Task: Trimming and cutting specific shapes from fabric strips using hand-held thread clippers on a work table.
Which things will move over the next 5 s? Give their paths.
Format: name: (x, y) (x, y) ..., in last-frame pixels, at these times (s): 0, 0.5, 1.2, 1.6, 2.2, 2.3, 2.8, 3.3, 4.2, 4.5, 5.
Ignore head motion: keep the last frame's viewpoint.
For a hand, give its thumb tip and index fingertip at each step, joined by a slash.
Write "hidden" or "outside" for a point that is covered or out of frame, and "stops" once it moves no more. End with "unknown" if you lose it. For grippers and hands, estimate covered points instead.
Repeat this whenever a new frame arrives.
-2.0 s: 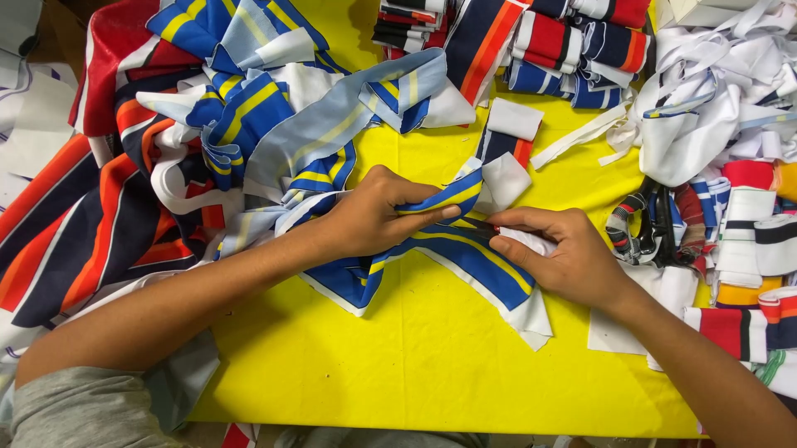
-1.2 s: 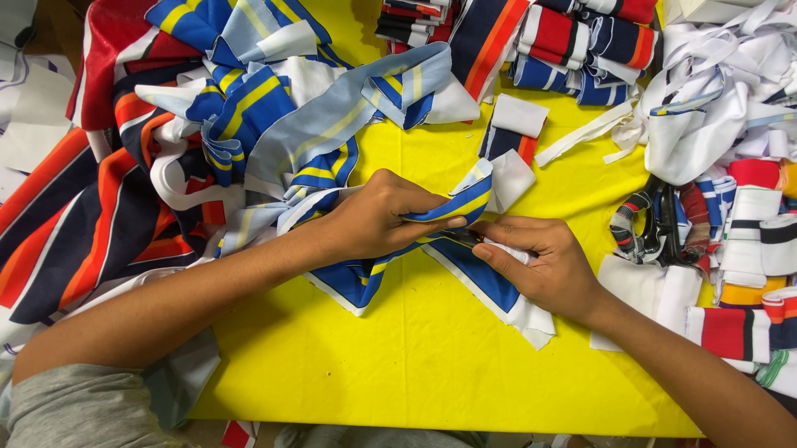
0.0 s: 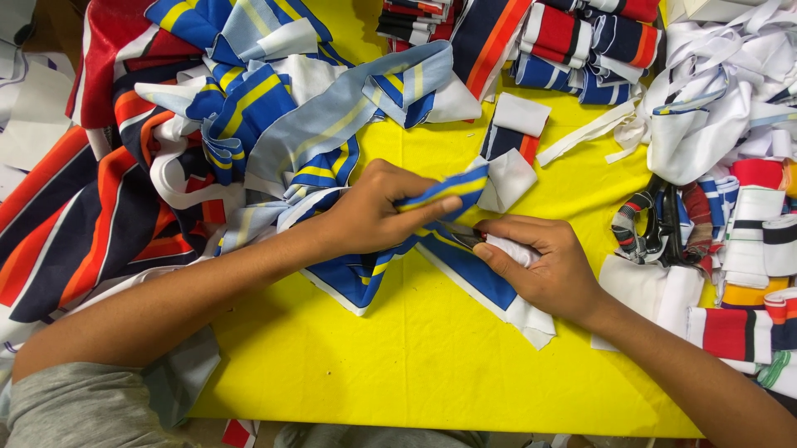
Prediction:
thread clippers with white-wrapped handle: (493, 244) (492, 257) (521, 255) (524, 237) (491, 249) (493, 244) (500, 236) (486, 259) (494, 277) stops
blue fabric strip with yellow stripes: (417, 233) (423, 220) (426, 262) (424, 248) (414, 243) (415, 241) (415, 228) (415, 248) (438, 253) stops
left hand: (455, 201)/(464, 206) (457, 193)/(456, 181) (458, 228)/(458, 221) (457, 212)/(463, 197) (448, 197)/(457, 189) (446, 197)/(457, 191) (435, 184)/(449, 178) (443, 212)/(456, 225) (455, 245)/(469, 262) stops
right hand: (482, 243)/(470, 229) (481, 267)/(470, 241) (520, 257)/(499, 255) (508, 243)/(498, 223) (472, 246)/(473, 227) (479, 241)/(478, 225) (492, 242)/(489, 234) (473, 256)/(468, 238) (473, 270)/(475, 267) stops

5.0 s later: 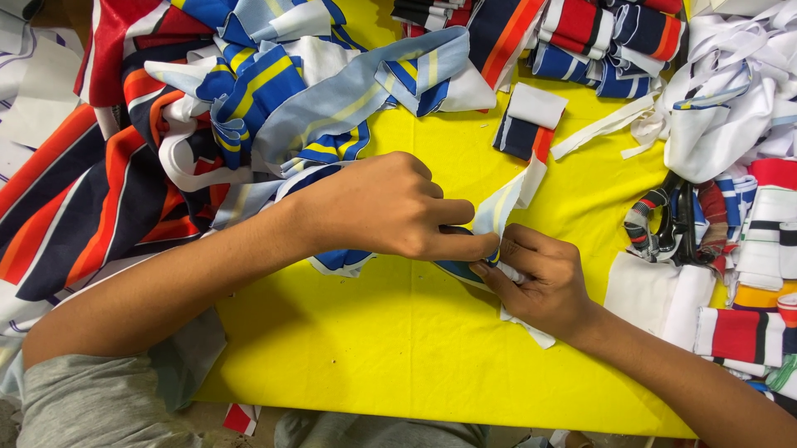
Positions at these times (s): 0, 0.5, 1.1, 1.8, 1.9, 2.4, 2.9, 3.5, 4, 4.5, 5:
thread clippers with white-wrapped handle: (503, 268) (503, 270) (504, 268) (506, 272) (506, 273) (511, 275) (511, 278) (512, 280) (512, 283) hidden hidden
blue fabric strip with yellow stripes: (450, 236) (452, 240) (450, 236) (455, 242) (456, 244) (464, 245) (467, 248) (473, 250) (478, 255) (481, 257) (487, 260)
left hand: (463, 231)/(483, 249) (467, 233)/(486, 251) (466, 229)/(484, 247) (469, 218)/(485, 235) (471, 219)/(487, 239) (478, 221)/(487, 243) (480, 226)/(492, 246) (486, 236)/(493, 250) (487, 235)/(496, 252) (481, 231)/(500, 257) (485, 237)/(509, 262)
right hand: (482, 260)/(485, 259) (480, 260)/(490, 267) (480, 262)/(485, 260) (483, 261)/(496, 270) (485, 263)/(489, 267) (486, 263)/(514, 282) (487, 265)/(513, 281) (481, 272)/(504, 277) (480, 272)/(491, 269) (480, 276)/(498, 277) (478, 279)/(504, 277)

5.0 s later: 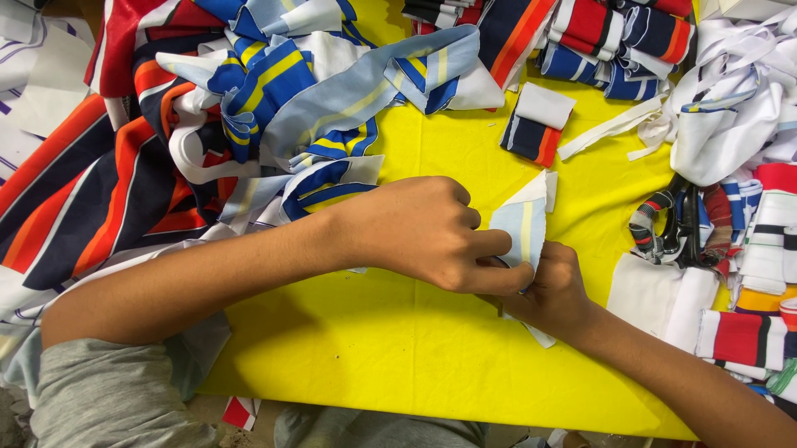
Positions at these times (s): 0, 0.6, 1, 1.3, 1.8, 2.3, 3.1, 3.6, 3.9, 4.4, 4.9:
thread clippers with white-wrapped handle: hidden hidden hidden (508, 245) (516, 250) (527, 244) (529, 240) (519, 228) (503, 237) (506, 242) (508, 271)
blue fabric strip with yellow stripes: (494, 258) (496, 259) (483, 264) (417, 223) (431, 236) (427, 239) (427, 224) (428, 217) (422, 219) (425, 216) (445, 245)
left hand: (492, 235)/(516, 260) (496, 236)/(522, 264) (503, 231)/(527, 243) (500, 192)/(485, 170) (394, 243)/(413, 201) (456, 218)/(457, 197) (468, 190)/(499, 174) (457, 180)/(491, 159) (454, 201)/(491, 186) (458, 205)/(499, 200) (453, 254)/(498, 274)
right hand: (482, 277)/(508, 276) (493, 270)/(513, 278) (484, 277)/(518, 280) (486, 249)/(488, 223) (508, 258)/(502, 237) (519, 258)/(509, 245) (545, 235)/(490, 220) (515, 239)/(502, 212) (488, 240)/(489, 221) (485, 243)/(492, 226) (473, 258)/(470, 245)

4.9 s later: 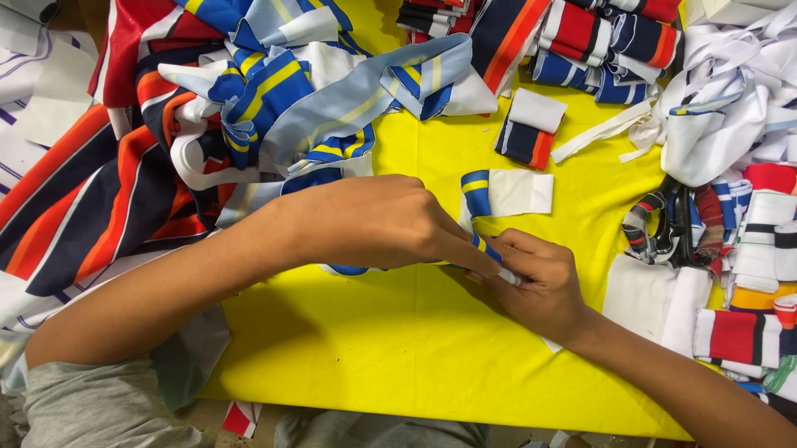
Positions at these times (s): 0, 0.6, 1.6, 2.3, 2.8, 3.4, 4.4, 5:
thread clippers with white-wrapped handle: (504, 274) (489, 271) (525, 244) (574, 227) (518, 240) (537, 215) (517, 227) (515, 232)
blue fabric strip with yellow stripes: (442, 249) (434, 249) (426, 215) (436, 262) (435, 258) (442, 240) (440, 217) (436, 223)
left hand: (450, 257)/(494, 276) (464, 239)/(489, 229) (448, 183)/(455, 130) (471, 243)/(481, 225) (480, 229)/(479, 217) (464, 198)/(467, 192) (443, 164)/(450, 156) (465, 164)/(470, 158)
right hand: (471, 261)/(467, 249) (468, 276)/(477, 260) (520, 259)/(510, 226) (599, 233)/(529, 232) (536, 237)/(481, 232) (537, 223)/(540, 189) (509, 233)/(514, 206) (506, 231)/(494, 215)

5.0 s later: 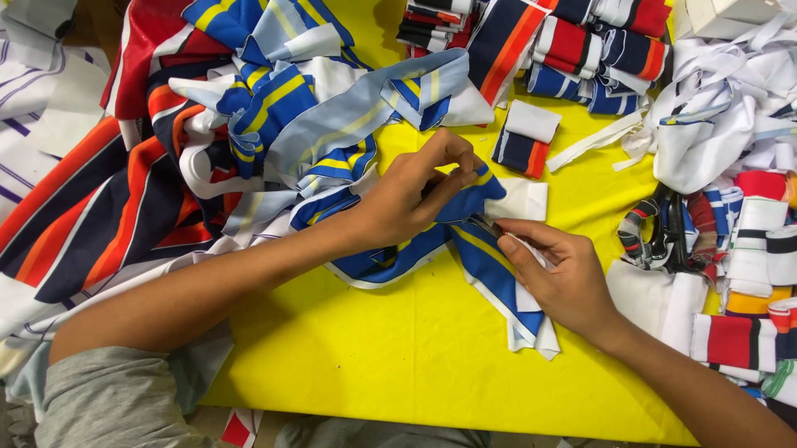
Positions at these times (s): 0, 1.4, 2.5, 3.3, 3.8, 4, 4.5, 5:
thread clippers with white-wrapped handle: (514, 240) (526, 246) (532, 239) (518, 256) stops
left hand: (467, 173)/(471, 168) (464, 236)/(497, 183) (465, 227)/(494, 203) (457, 251)/(499, 232) (456, 251)/(499, 232) (456, 251)/(499, 232) (454, 256)/(499, 240) (453, 261)/(498, 244)
right hand: (506, 239)/(495, 224) (533, 236)/(497, 259) (525, 248)/(515, 228) (503, 255)/(486, 227) (503, 259)/(487, 231) (502, 258)/(486, 232) (501, 260)/(485, 237) (498, 267)/(483, 251)

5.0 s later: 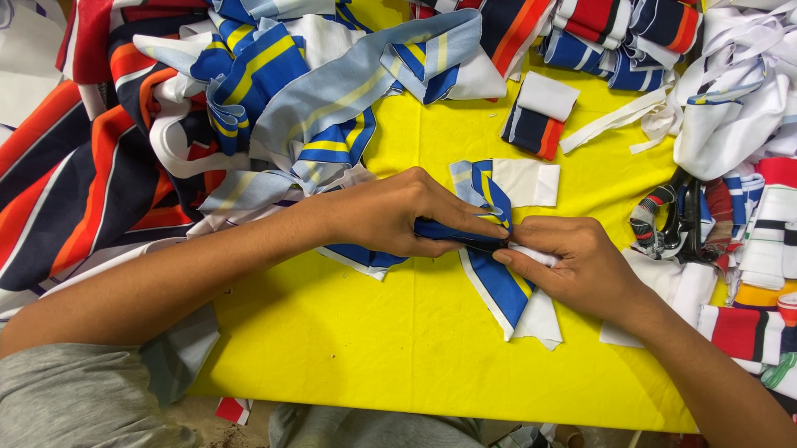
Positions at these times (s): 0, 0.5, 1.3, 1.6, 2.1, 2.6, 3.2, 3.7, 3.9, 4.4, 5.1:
thread clippers with white-wrapped handle: (521, 250) (519, 252) (516, 253) (514, 253) (513, 253) (517, 247) (533, 227) (528, 228) stops
blue fabric strip with yellow stripes: (450, 234) (449, 236) (449, 238) (448, 239) (448, 239) (447, 234) (445, 218) stops
left hand: (457, 253)/(506, 235) (456, 255)/(506, 238) (459, 259)/(509, 240) (459, 260)/(509, 241) (460, 263)/(511, 241) (461, 264)/(514, 224) (468, 192)/(503, 140) (466, 210)/(490, 181) (467, 212)/(493, 178) stops
right hand: (503, 257)/(488, 239) (502, 258)/(490, 248) (494, 256)/(501, 268) (492, 253)/(502, 268) (492, 255)/(492, 262) (496, 252)/(491, 248) (523, 232)/(515, 212) (520, 235)/(513, 211) (517, 235)/(510, 211) (521, 232)/(510, 207) (519, 229)/(512, 204)

